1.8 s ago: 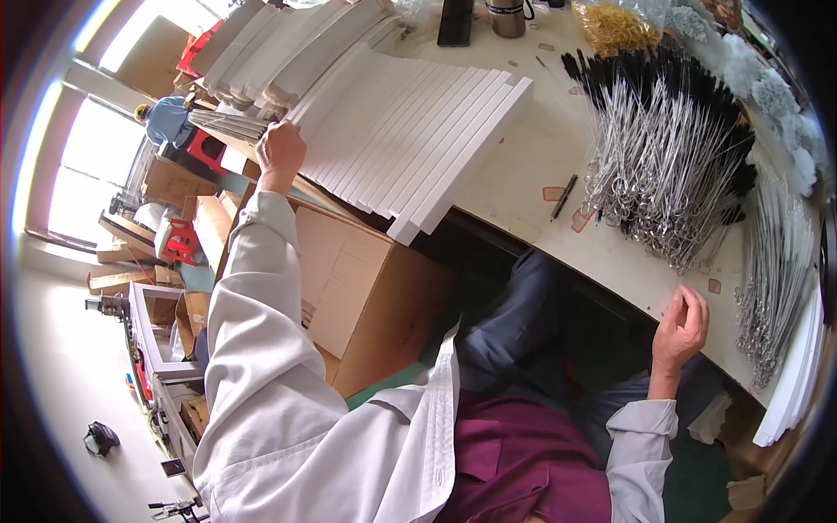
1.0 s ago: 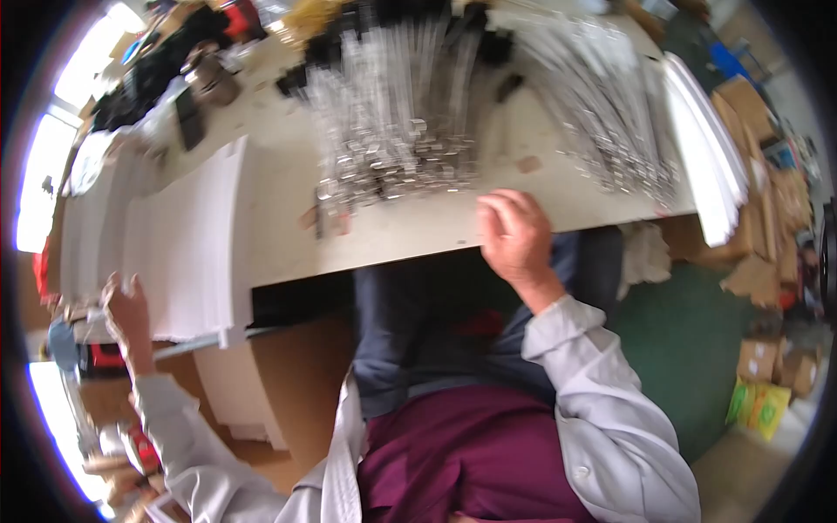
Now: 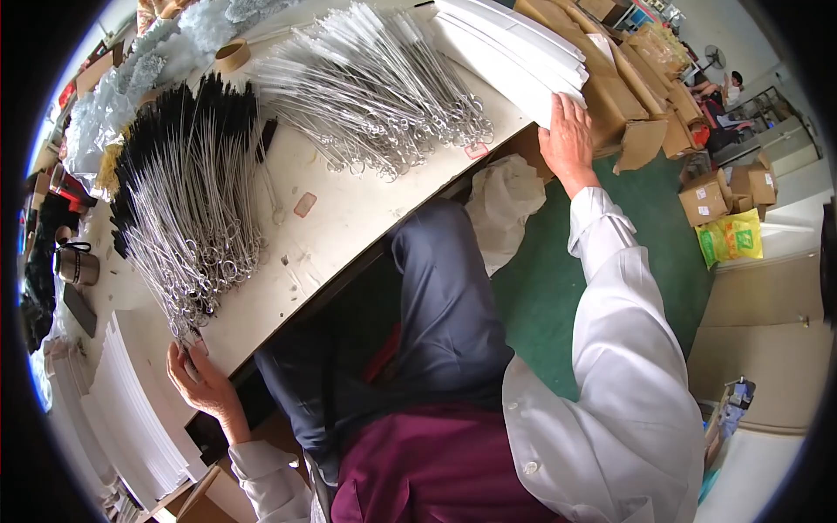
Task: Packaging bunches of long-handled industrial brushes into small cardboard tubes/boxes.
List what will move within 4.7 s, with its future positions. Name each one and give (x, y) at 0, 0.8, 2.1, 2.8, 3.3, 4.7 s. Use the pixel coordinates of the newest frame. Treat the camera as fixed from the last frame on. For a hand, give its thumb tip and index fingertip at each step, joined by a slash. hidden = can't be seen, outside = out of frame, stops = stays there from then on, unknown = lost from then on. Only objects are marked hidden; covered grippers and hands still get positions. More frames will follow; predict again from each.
long white cardboard box: (507, 59) (483, 65) (260, 358) (268, 355) (270, 350) (271, 287)
left hand: (191, 348)/(173, 343) (201, 358)/(183, 348) (303, 332)/(277, 290) (309, 340)/(286, 302) (312, 345)/(286, 306) (280, 307)/(248, 278)
right hand: (546, 128)/(555, 93) (513, 131)/(528, 91) (323, 308)/(327, 287) (336, 306)/(332, 282) (340, 321)/(306, 284) (324, 260)/(287, 236)

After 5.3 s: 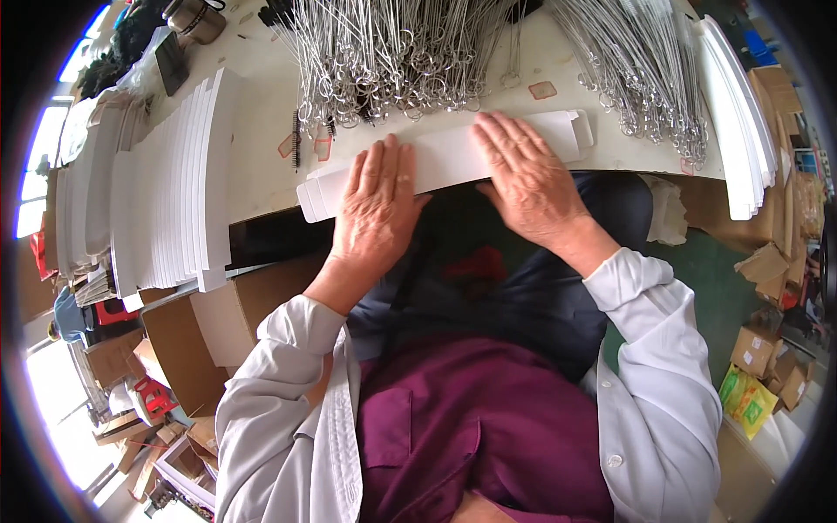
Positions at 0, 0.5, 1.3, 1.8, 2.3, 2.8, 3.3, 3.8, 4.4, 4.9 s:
long white cardboard box: (445, 157) (450, 163) (416, 262) (432, 259) (437, 265) (437, 270) (439, 269) (440, 269) (438, 275) (431, 273)
left hand: (424, 199)/(408, 144) (341, 201)/(344, 155) (433, 266)/(415, 210) (458, 268)/(445, 209) (459, 270)/(448, 236) (466, 270)/(441, 228) (464, 268)/(438, 225) (462, 277)/(441, 248) (457, 279)/(438, 255) (452, 281)/(433, 249)
right hand: (490, 176)/(479, 127) (540, 171)/(550, 113) (487, 235)/(502, 199) (471, 240)/(466, 243) (459, 255)/(463, 233) (462, 254)/(460, 240) (454, 249)/(453, 246) (459, 249)/(461, 247) (461, 243)/(465, 253) (442, 269)/(448, 235)

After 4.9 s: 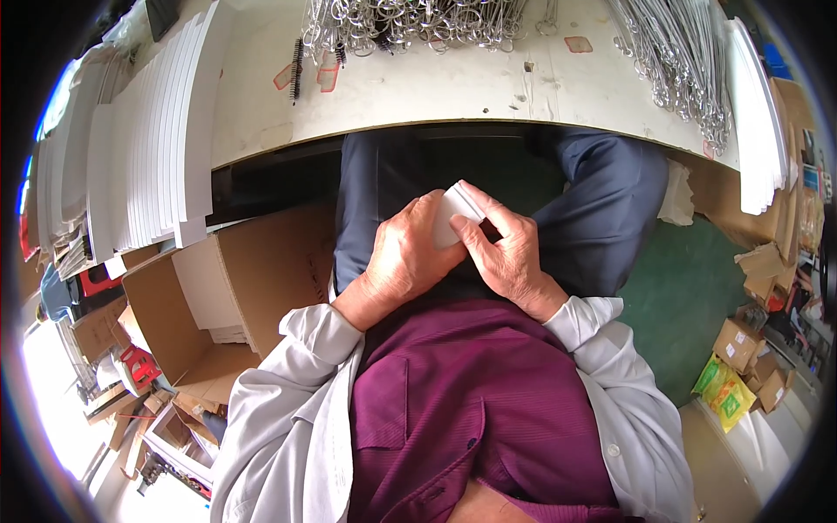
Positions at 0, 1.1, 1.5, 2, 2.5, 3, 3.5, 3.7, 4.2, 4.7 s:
long white cardboard box: (447, 222) (253, 191) (233, 115) (226, 115) stops
left hand: (462, 234)/(443, 198) (284, 115)/(244, 103) (296, 27)/(273, 28) (326, 30)/(326, 40) (348, 23)/(342, 20) outside unknown
right hand: (455, 219)/(463, 183) (528, 79)/(530, 66) (538, 75)/(537, 67) (539, 77)/(538, 69) (540, 78)/(539, 69) (541, 80)/(539, 71) (331, 33)/(323, 6) (303, 43)/(319, 17) outside unknown

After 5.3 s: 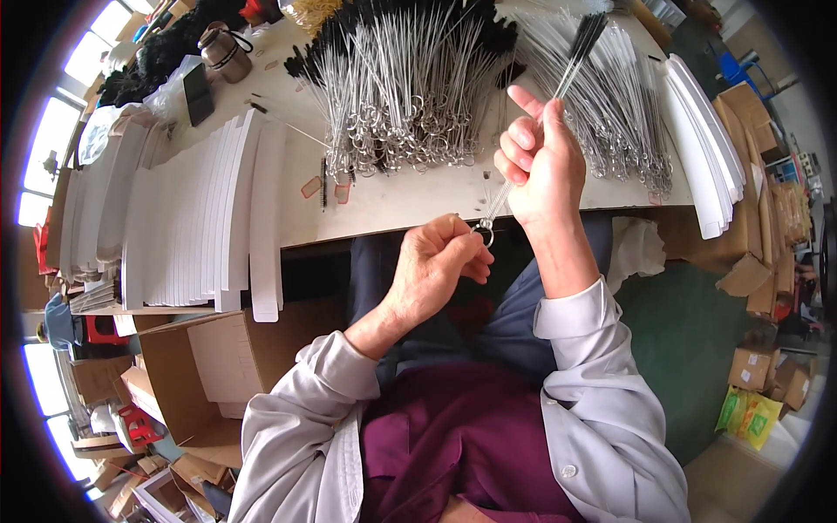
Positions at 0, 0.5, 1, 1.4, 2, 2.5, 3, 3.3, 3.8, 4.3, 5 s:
bunch of black-bristled brushes: (539, 131) (586, 163) (588, 164) (585, 163) (582, 160) (582, 159) (537, 96) (478, 67) (542, 85) (566, 95) (509, 102)
bunch of white-tipped brushes: (501, 112) (501, 112) (500, 100) (497, 93) (547, 39) outside outside outside outside (459, 88) (474, 141)
left hand: (476, 238)/(480, 251) (498, 215)/(491, 215) (493, 150)/(495, 144) (482, 148)/(483, 144) (547, 46)/(540, 40) outside outside outside outside unknown
right hand: (560, 99)/(511, 93) (592, 148)/(571, 140) (589, 158)/(571, 150) (587, 159)/(568, 153) (582, 157)/(563, 151) (581, 157)/(560, 152) (538, 83)/(518, 82) (483, 60)/(462, 61) (551, 75)/(535, 77) (565, 78)/(544, 93) (518, 112)/(480, 141)

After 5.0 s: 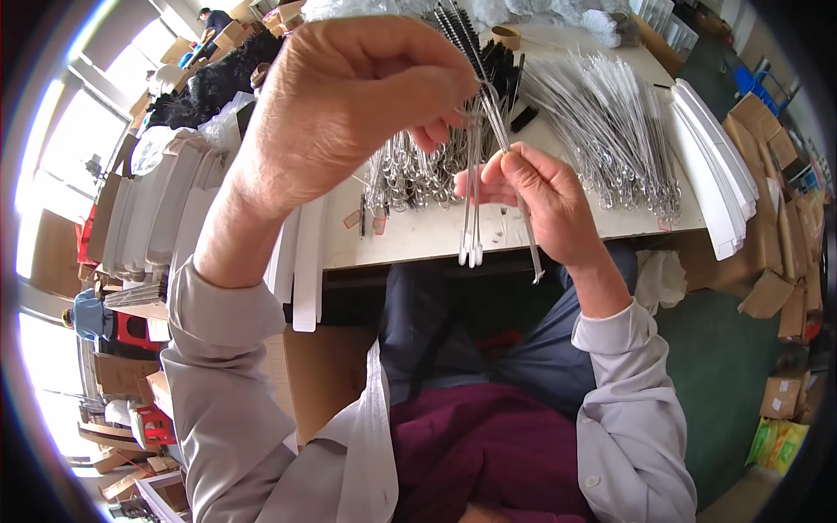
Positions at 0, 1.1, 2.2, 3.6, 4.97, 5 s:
long white cardboard box: (309, 255) (309, 255) (314, 229) (334, 261) (350, 261) (350, 262)
bunch of black-bristled brushes: (504, 144) (482, 223) (503, 240) (467, 282) (471, 296) (472, 298)
bunch of white-tipped brushes: (472, 177) (469, 214) (496, 236) (460, 279) (462, 296) (463, 299)
left hand: (442, 80)/(456, 83) (409, 115)/(414, 119) (328, 252)/(307, 244) (349, 267)/(359, 270) (362, 258)/(371, 250) (363, 259)/(372, 249)
right hand: (511, 151)/(483, 178) (492, 227)/(473, 245) (508, 247)/(495, 257) (468, 284)/(465, 294) (479, 302)/(478, 308) (481, 304)/(480, 309)

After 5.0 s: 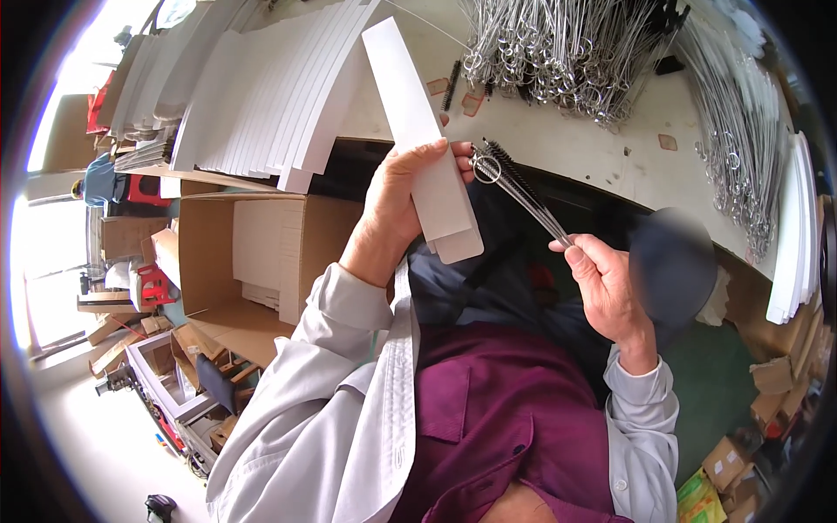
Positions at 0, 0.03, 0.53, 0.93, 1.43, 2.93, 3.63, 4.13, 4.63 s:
long white cardboard box: (421, 139) (421, 140) (439, 140) (447, 123) (439, 116) (439, 125) (437, 123) (490, 149) (469, 144)
bunch of black-bristled brushes: (560, 233) (560, 236) (583, 238) (611, 268) (592, 273) (594, 265) (586, 268) (569, 239) (561, 223)
bunch of white-tipped brushes: (549, 229) (550, 232) (580, 245) (602, 273) (584, 277) (586, 264) (579, 269) (566, 243) (566, 236)
left hand: (439, 139)/(449, 132) (440, 141)/(449, 131) (460, 129)/(473, 125) (467, 106)/(477, 106) (447, 97)/(464, 100) (449, 102)/(468, 107) (448, 108)/(469, 112) (498, 135)/(510, 145) (457, 114)/(485, 125)
right hand: (569, 246)/(560, 249) (571, 249)/(563, 251) (609, 279)/(604, 257) (620, 297)/(620, 263) (600, 304)/(600, 267) (606, 286)/(601, 262) (596, 289)/(593, 263) (573, 254)/(570, 237) (586, 262)/(603, 235)

